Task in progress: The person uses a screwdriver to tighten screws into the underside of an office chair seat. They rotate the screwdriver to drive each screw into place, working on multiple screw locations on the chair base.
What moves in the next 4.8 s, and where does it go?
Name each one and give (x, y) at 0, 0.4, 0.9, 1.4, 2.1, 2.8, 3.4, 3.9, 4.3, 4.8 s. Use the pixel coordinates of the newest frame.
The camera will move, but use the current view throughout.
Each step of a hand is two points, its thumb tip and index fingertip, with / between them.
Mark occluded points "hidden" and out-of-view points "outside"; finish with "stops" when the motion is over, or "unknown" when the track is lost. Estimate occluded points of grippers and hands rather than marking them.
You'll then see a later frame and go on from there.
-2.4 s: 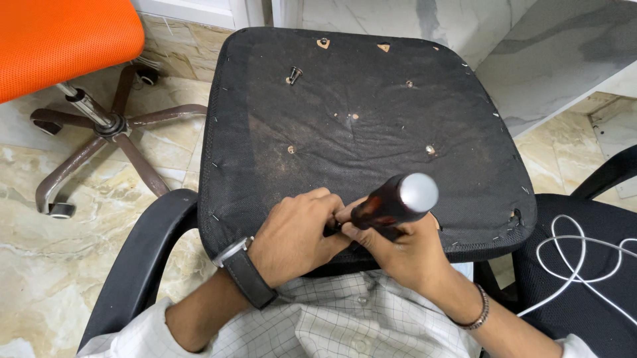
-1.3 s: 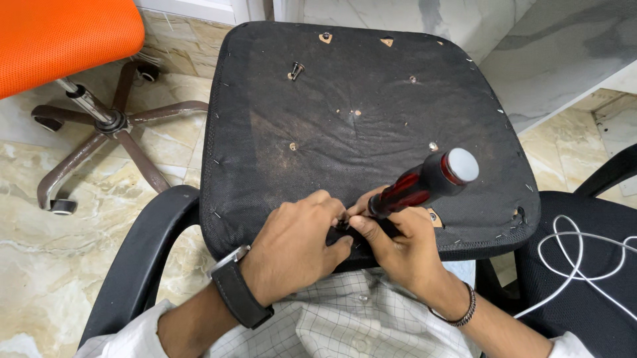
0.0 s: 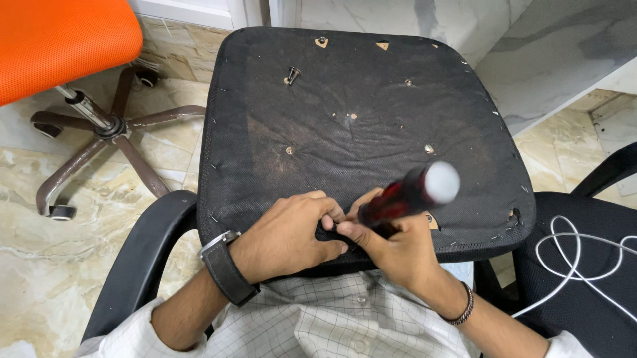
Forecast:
red and black screwdriver: (390, 204) (387, 190) (385, 207) (376, 195) (369, 163) (390, 191) (394, 203) (394, 195) (370, 202) (373, 203)
left hand: (342, 253)/(335, 228) (349, 252)/(332, 228) (347, 251)/(326, 234) (350, 251)/(330, 227) (339, 231)/(331, 219) (338, 228)/(336, 221) (336, 229)/(335, 224) (351, 233)/(338, 224) stops
right hand: (344, 229)/(356, 223) (349, 222)/(343, 219) (341, 225)/(343, 223) (342, 226)/(341, 224) (341, 222)/(346, 204) (350, 214)/(353, 218) (346, 222)/(348, 224) (353, 220)/(366, 184) (358, 232)/(357, 189) (359, 232)/(361, 188)

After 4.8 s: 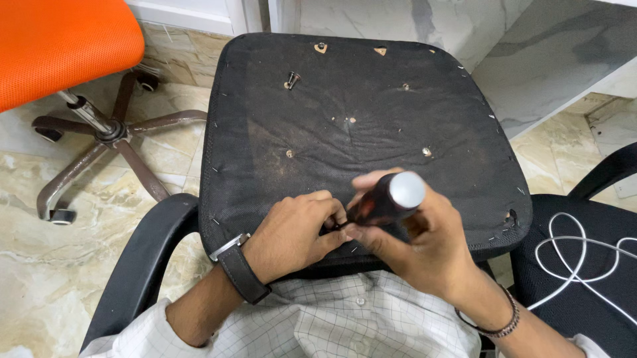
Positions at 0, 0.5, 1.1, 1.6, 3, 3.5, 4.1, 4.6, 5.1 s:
red and black screwdriver: (372, 207) (397, 202) (364, 206) (371, 182) (384, 209) (362, 227) (385, 211) (360, 232) (358, 236)
right hand: (358, 236)/(360, 193) (357, 222)/(371, 191) (342, 235)/(353, 206) (351, 224)/(351, 185) (346, 229)/(345, 221) (341, 236)/(346, 226) (341, 229)/(350, 223) (336, 243)/(337, 230) (335, 240)/(343, 233)

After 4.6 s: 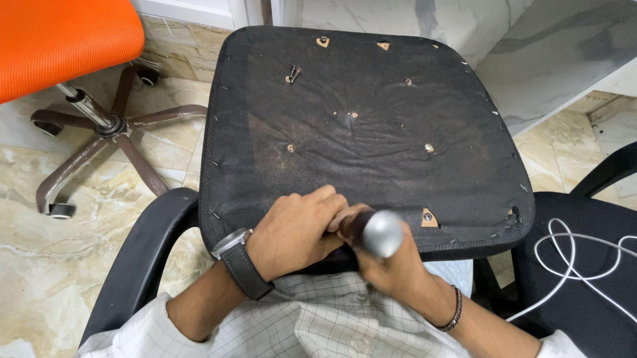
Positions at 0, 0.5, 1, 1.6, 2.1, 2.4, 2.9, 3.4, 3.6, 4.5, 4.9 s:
red and black screwdriver: (360, 229) (358, 232) (358, 216) (363, 190) (365, 222) (359, 220) (377, 206) (373, 188) (373, 216) (381, 205) (368, 184)
right hand: (336, 239)/(337, 227) (335, 237)/(343, 230) (335, 231)/(340, 226) (344, 224)/(336, 226) (334, 234)/(348, 227) (338, 234)/(340, 228) (337, 230)/(344, 224) (341, 227)/(342, 229) (337, 231)/(344, 226) (340, 226)/(341, 219) (345, 221)/(342, 224)

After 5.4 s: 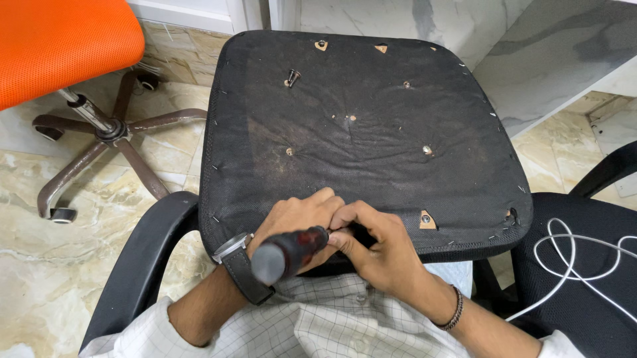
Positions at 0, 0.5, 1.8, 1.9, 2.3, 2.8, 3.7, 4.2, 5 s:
red and black screwdriver: (304, 244) (346, 210) (414, 241) (431, 225) (419, 213) (412, 218) (407, 217) (478, 168) (486, 118)
dark metal screw: hidden hidden hidden (334, 223) (332, 225) (334, 225) (338, 224) (336, 211) (298, 107)
left hand: (348, 240)/(328, 222) (342, 232)/(334, 211) (344, 240)/(334, 218) (343, 237)/(335, 217) (341, 234)/(338, 223) (341, 236)/(335, 223) (339, 230)/(332, 223) (346, 216)/(344, 209) (289, 113)/(287, 98)
right hand: (330, 239)/(335, 228) (332, 230)/(338, 221) (347, 225)/(353, 222) (357, 215)/(365, 215) (357, 214)/(368, 218) (349, 221)/(360, 223) (348, 217)/(360, 219) (400, 173)/(402, 173) (446, 139)/(448, 141)

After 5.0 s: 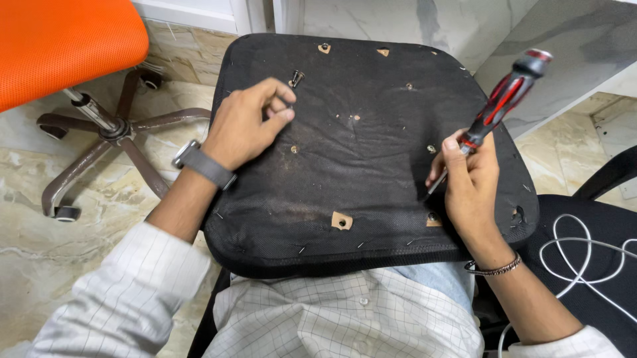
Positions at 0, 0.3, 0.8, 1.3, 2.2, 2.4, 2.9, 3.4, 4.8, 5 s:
red and black screwdriver: (488, 117) (476, 116) (502, 121) (507, 137) (504, 191) (488, 164) (521, 123) (482, 130) (479, 131) (470, 124)
black office chair seat: (362, 148) (362, 148) (356, 148) (348, 145) (350, 164) (352, 163) (347, 167) stops
dark metal screw: (292, 106) (311, 103) (302, 82) stops
left hand: (290, 114)/(289, 100) (304, 104)/(299, 78) (243, 120)/(206, 112) (236, 105)/(216, 93) (252, 97)/(213, 63) (331, 110)/(321, 79) (405, 194)/(407, 179) (409, 188)/(410, 179) (422, 190)/(413, 178) (423, 189)/(413, 180)
right hand: (448, 139)/(450, 141) (451, 137)/(449, 145) (492, 137)/(511, 144) (497, 153)/(512, 162) (492, 210)/(514, 220) (484, 186)/(497, 202) (465, 147)/(465, 151) (433, 159)/(439, 159) (434, 166)/(436, 160) (433, 164)/(427, 160)

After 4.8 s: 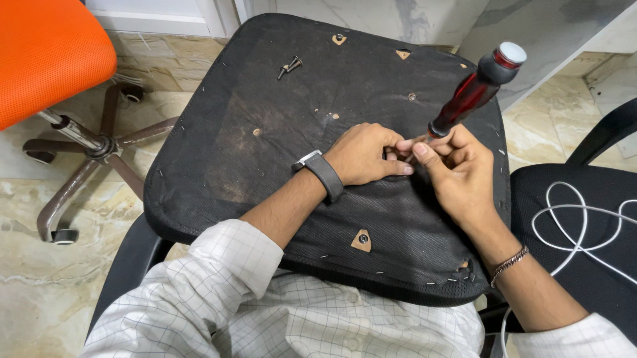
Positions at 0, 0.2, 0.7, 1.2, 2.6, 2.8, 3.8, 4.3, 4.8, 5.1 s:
red and black screwdriver: (459, 107) (450, 101) (457, 109) (451, 107) (465, 112) (458, 107) (450, 108) (453, 91) (451, 106) (462, 105)
left hand: (410, 172)/(401, 162) (411, 171)/(401, 164) (410, 172)/(401, 163) (410, 173)/(396, 166) (412, 173)/(397, 163) (412, 171)/(395, 163) (412, 171)/(386, 166) (414, 168)/(391, 165) stops
right hand: (419, 146)/(420, 141) (418, 145)/(412, 141) (416, 147)/(417, 142) (412, 151)/(418, 148) (418, 149)/(417, 144) (418, 148)/(412, 144) (414, 148)/(414, 143) (419, 144)/(411, 143) (416, 148)/(409, 147) (417, 146)/(415, 145)

